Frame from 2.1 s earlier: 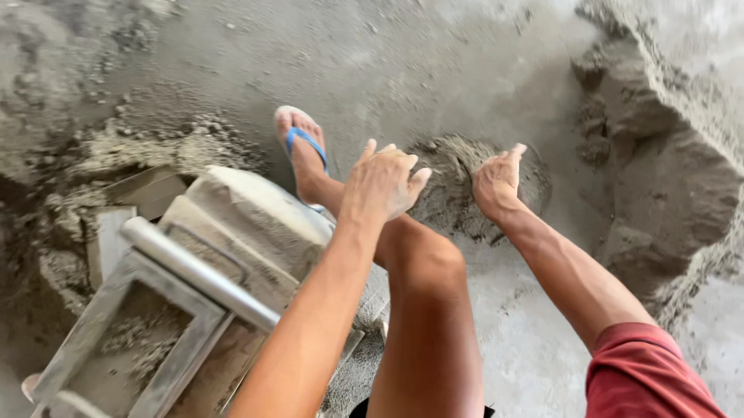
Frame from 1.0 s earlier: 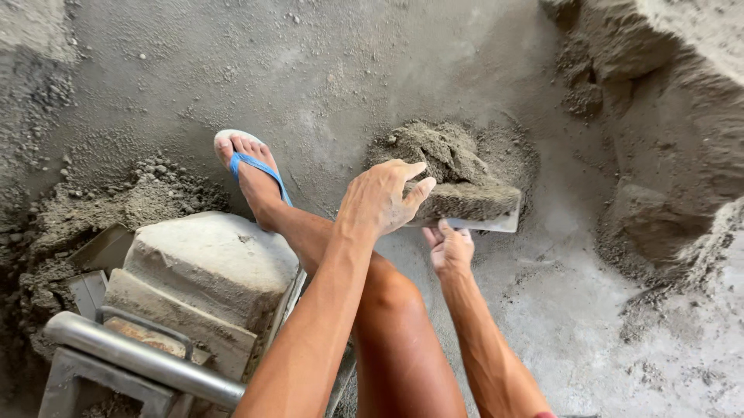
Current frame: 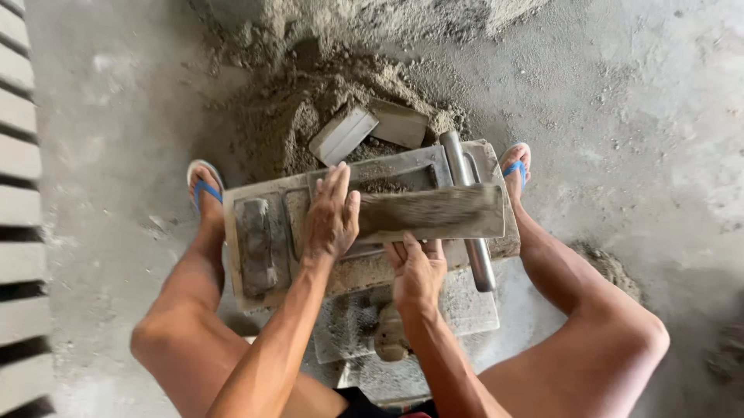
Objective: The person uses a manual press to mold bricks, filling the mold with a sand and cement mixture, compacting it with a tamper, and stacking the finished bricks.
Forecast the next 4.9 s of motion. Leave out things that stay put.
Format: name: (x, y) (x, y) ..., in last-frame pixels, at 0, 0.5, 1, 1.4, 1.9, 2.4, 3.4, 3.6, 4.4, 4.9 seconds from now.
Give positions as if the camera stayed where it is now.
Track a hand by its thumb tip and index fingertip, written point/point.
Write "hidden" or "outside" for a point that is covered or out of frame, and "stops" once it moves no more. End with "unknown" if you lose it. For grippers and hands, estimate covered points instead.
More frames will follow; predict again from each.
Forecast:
thin metal scraper plate: (430, 215) (402, 176) (407, 199) (448, 160) (431, 172) (367, 192) (463, 167) (444, 143) (394, 211) (334, 195)
left hand: (357, 199)/(351, 176) (266, 198)/(269, 170) (345, 200)/(337, 175) (346, 199)/(340, 174) (340, 197)/(335, 170) (309, 208)/(313, 175) (341, 203)/(341, 174) (343, 203)/(341, 174) (341, 207)/(332, 178) (257, 176)/(289, 144)
right hand: (420, 243)/(437, 232) (440, 199)/(448, 186) (424, 212)/(459, 177) (463, 177)/(480, 171) (448, 189)/(461, 178) (386, 212)/(405, 211) (469, 189)/(484, 169) (457, 163)/(465, 155) (426, 231)/(432, 223) (369, 219)/(368, 209)

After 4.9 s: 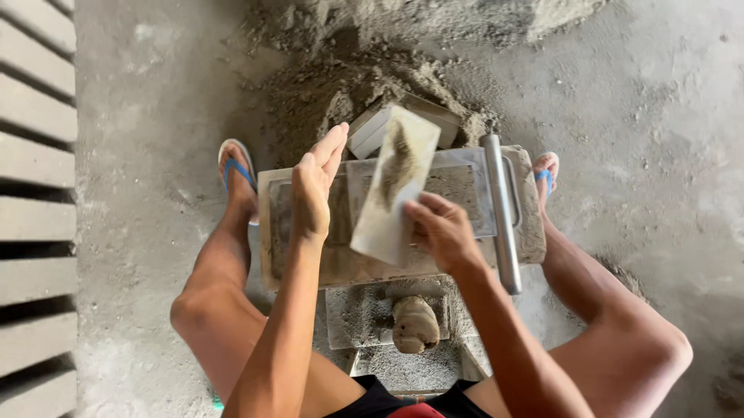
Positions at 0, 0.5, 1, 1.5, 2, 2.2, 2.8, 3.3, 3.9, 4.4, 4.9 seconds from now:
thin metal scraper plate: (395, 186) outside (648, 331) (645, 311) stops
metal mold lid with raised block: (280, 226) (280, 226) (280, 226) (280, 226) (280, 226) (290, 215) (435, 199) (428, 196) (428, 202) stops
steel tamper pipe: (501, 214) (501, 214) (501, 214) (501, 214) (501, 214) (501, 214) (504, 218) (504, 216) (505, 164) (493, 149) (465, 231)
left hand: (321, 160)/(350, 133) (723, 240)/(718, 232) (712, 273)/(689, 265) (528, 202)/(519, 212) (313, 217)/(283, 230) (306, 217)/(279, 226) (456, 222)/(440, 190) (457, 219)/(443, 187) (444, 229)/(427, 179) (414, 241)/(395, 184) (418, 240)/(399, 183)
right hand: (414, 213)/(412, 203) outside (647, 353)/(663, 332) (535, 216)/(538, 226) (409, 225)/(400, 214) (489, 216)/(492, 197) (536, 221)/(525, 227) (541, 220)/(536, 215) (504, 182)/(506, 162) (483, 170)/(474, 191) (463, 206)/(461, 231)

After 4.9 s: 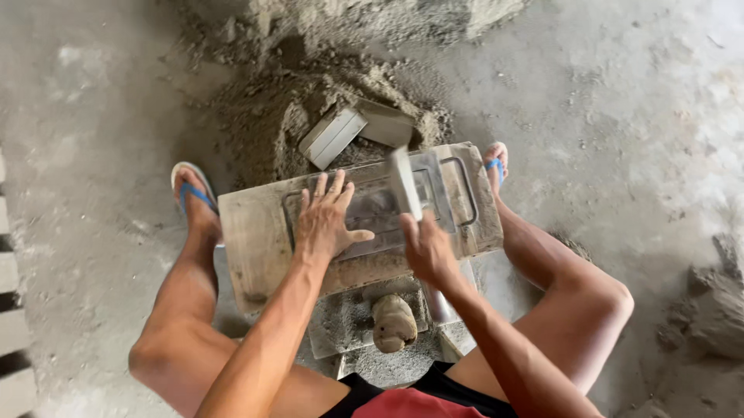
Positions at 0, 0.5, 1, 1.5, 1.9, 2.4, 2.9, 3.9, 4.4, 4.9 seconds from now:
metal brick mold with handles: (378, 209) (378, 209) (378, 209) (378, 209) (380, 214) (379, 209) (392, 240) (415, 337) (399, 309) (402, 306)
metal mold lid with raised block: (378, 204) (378, 204) (378, 204) (378, 204) (378, 204) (378, 204) (393, 237) (414, 345) (408, 369) (426, 342)
steel tamper pipe: (418, 232) (421, 221) (411, 241) (413, 244) (497, 220) (477, 207) stops
gray cement brick: hidden hidden hidden hidden hidden hidden hidden hidden (403, 331) (406, 349)
left hand: (375, 246)/(352, 193) (374, 246)/(351, 194) (370, 249)/(351, 196) (376, 243)/(353, 192) (299, 193)/(288, 189) (290, 194)/(295, 198) (300, 239)/(307, 251) (324, 322)/(329, 330) (328, 317)/(337, 327) (444, 381)/(427, 339)
right hand: (411, 212)/(412, 235) (411, 217)/(413, 235) (395, 221)/(399, 250) (400, 232)/(407, 255) (495, 196)/(487, 222) (488, 211)/(492, 202) (444, 171)/(441, 170) (503, 295)/(492, 312) (470, 301)/(467, 307) (484, 368)/(481, 332)

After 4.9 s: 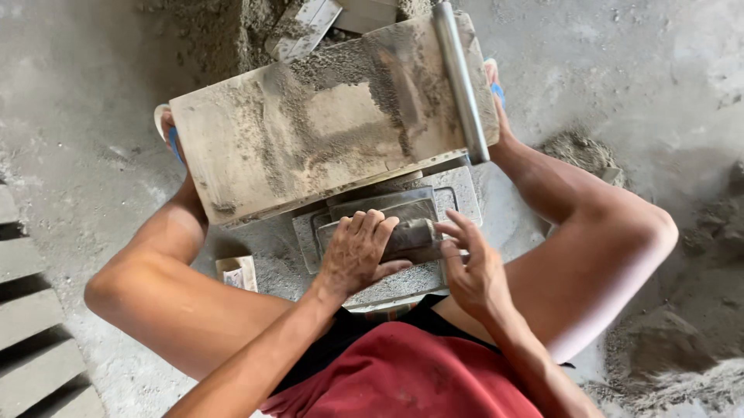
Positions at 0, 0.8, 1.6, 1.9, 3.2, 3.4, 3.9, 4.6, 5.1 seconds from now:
metal mold lid with raised block: (395, 235) (262, 139) (236, 135) stops
gray cement brick: (384, 248) (384, 248) (384, 248) (383, 238) hidden hidden hidden hidden outside
left hand: (412, 271)/(393, 228) (280, 162)/(243, 149) (274, 211)/(307, 219) (307, 220)/(342, 233) unknown
right hand: (450, 250)/(450, 213) (270, 138)/(249, 98) (481, 165)/(468, 164) (463, 202)/(439, 213) unknown

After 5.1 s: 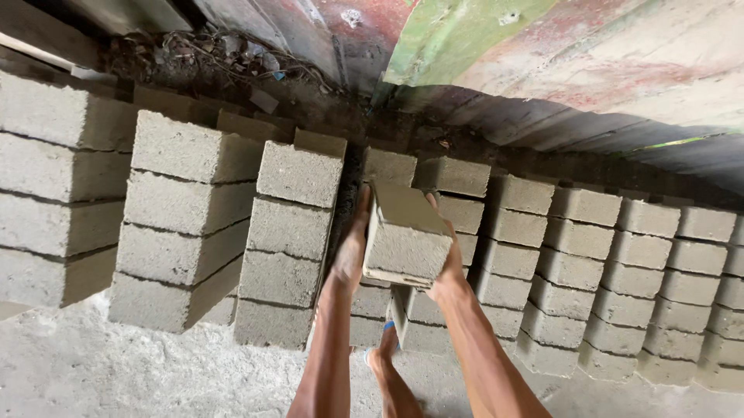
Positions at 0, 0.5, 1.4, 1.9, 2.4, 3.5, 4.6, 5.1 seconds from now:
gray cement brick: (408, 232) (403, 198) (406, 194) (406, 194) (406, 194) hidden hidden hidden
dark rectangular base plate: (398, 278) (396, 233) (397, 295) outside outside outside outside outside
left hand: (366, 217)/(368, 191) (363, 185)/(362, 169) (370, 286)/(364, 264) outside outside outside outside outside
right hand: (431, 218)/(417, 205) (425, 188)/(410, 180) (430, 295)/(418, 273) outside outside outside outside outside

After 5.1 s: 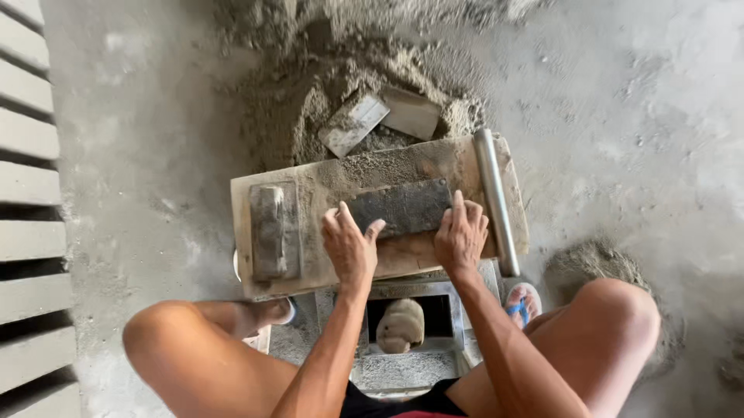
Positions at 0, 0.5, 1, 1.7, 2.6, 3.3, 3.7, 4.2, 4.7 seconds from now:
metal brick mold with handles: (409, 317) (408, 309) (410, 315) (406, 233) (399, 182) (388, 135) stops
light gray scooping board: (353, 123) (353, 123) (353, 123) (353, 123) (353, 123) (347, 81) (210, 77) (269, 58) (321, 80)
brownish gray scooping board: (409, 113) (409, 113) (409, 113) (409, 113) (409, 113) (396, 73) (339, 12) (308, 38) (395, 70)
left hand: (383, 222)/(345, 205) (366, 315)/(365, 305) (345, 303)/(338, 309) (299, 230)/(300, 234) (298, 142)/(300, 150) (343, 97)/(332, 76) (218, 87)/(216, 92) (264, 64)/(264, 69) (313, 93)/(313, 98)
right hand: (451, 210)/(460, 191) (457, 321)/(442, 301) (471, 308)/(477, 299) (510, 194)/(492, 207) (486, 118)/(485, 134) (403, 80)/(393, 64) (338, 16)/(325, 8) (296, 30)/(302, 38) (394, 69)/(392, 72)

